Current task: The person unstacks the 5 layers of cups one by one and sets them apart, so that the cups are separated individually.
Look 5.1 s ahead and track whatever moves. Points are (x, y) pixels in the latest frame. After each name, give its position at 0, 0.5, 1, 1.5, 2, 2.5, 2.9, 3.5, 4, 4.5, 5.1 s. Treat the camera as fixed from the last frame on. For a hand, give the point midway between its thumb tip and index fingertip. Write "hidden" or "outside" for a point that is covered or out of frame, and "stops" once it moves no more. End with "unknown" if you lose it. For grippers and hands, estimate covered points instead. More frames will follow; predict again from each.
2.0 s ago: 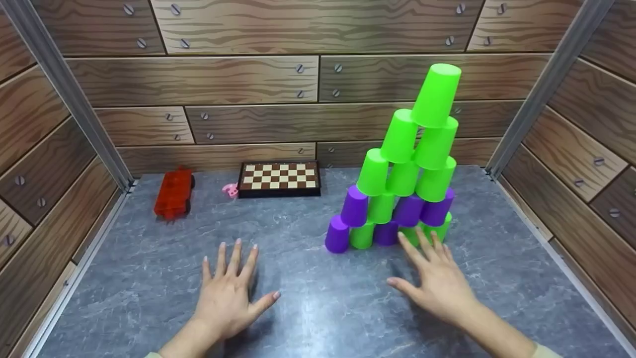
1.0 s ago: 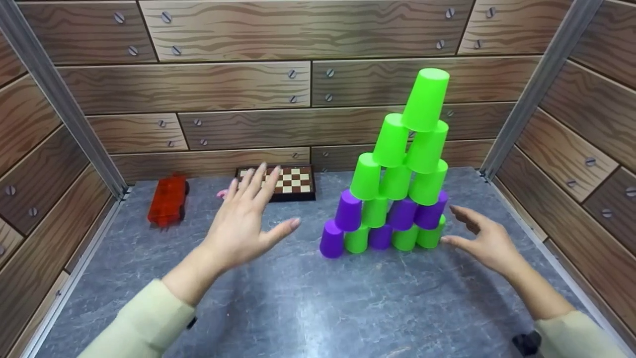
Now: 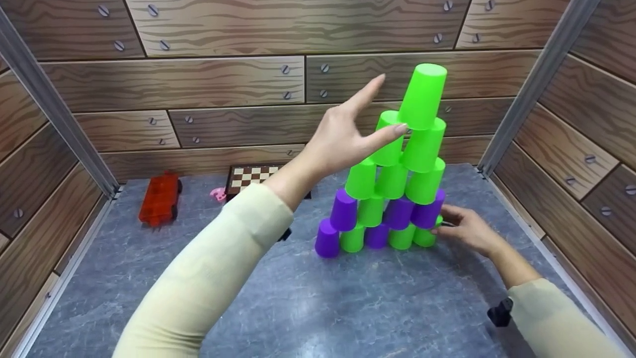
green plastic cup: (422, 96) (422, 96) (425, 95) (370, 96) (261, 143) (195, 197) (172, 222) (167, 232) stops
left hand: (400, 109) (429, 92) (439, 87) (384, 86) (274, 132) (208, 189) (186, 215) (180, 224) stops

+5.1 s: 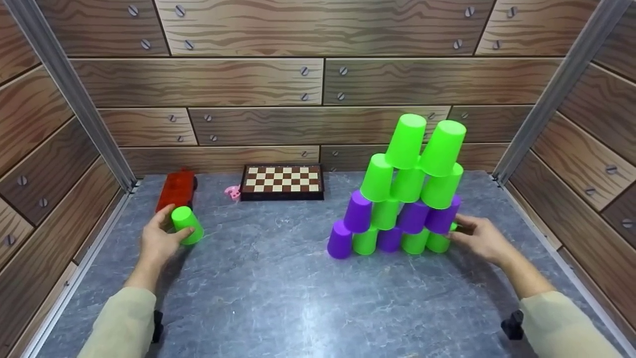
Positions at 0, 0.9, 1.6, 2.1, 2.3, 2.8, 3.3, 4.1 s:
green plastic cup: (405, 141) (405, 141) (405, 141) (407, 142) (407, 142) (369, 140) (290, 153) (212, 208)
left hand: (195, 220) (274, 151) (400, 131) (425, 131) (423, 132) (384, 128) (303, 142) (223, 199)

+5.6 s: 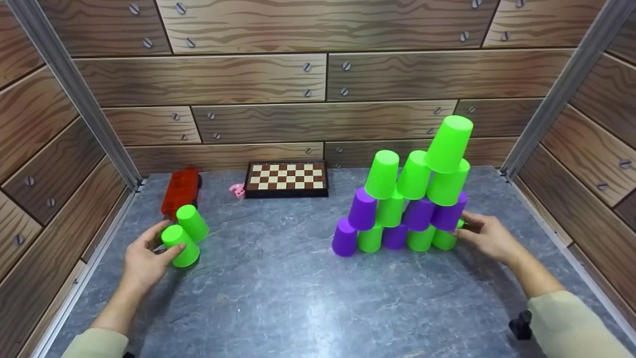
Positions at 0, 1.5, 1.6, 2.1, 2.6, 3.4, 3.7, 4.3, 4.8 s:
green plastic cup: (449, 143) (449, 143) (449, 143) (449, 143) (449, 143) (447, 146) (447, 144) (379, 141) (273, 179)
left hand: (190, 236) (191, 234) (190, 229) (258, 177) (392, 142) (467, 137) (467, 137) (395, 137) (284, 174)

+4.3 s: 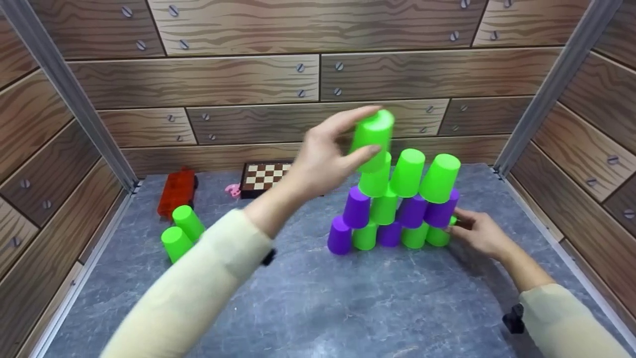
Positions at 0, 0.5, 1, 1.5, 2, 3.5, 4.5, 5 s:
green plastic cup: (372, 140) (266, 179) (187, 215) (161, 254) (164, 273) (169, 271) (170, 263) (170, 263)
left hand: (385, 135) (277, 173) (198, 209) (172, 244) (177, 262) (181, 263) (273, 189) (372, 170)

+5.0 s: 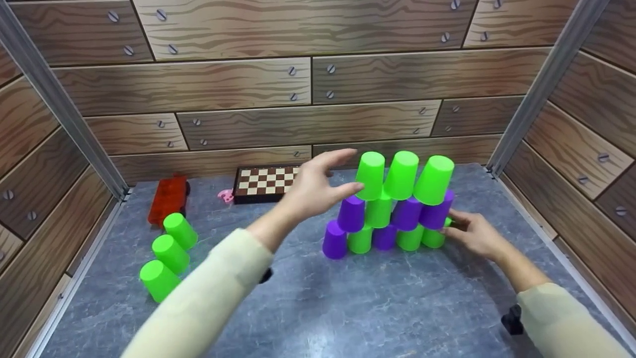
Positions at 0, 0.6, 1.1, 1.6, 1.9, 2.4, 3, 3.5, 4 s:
green plastic cup: (370, 176) (371, 176) (342, 171) (271, 178) (237, 191) (212, 213) (209, 221) stops
left hand: (366, 173) (386, 165) (355, 161) (284, 173) (250, 183) (228, 205) (225, 214) stops

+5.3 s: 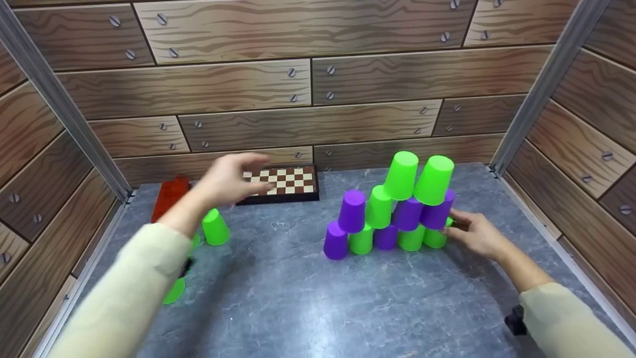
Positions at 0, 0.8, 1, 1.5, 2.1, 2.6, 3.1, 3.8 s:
green plastic cup: (400, 176) (400, 176) (402, 176) (366, 167) (260, 194) (218, 218) (211, 231) (204, 241)
left hand: (283, 178) (413, 163) (418, 167) (377, 161) (273, 187) (230, 206) (221, 227) (216, 234)

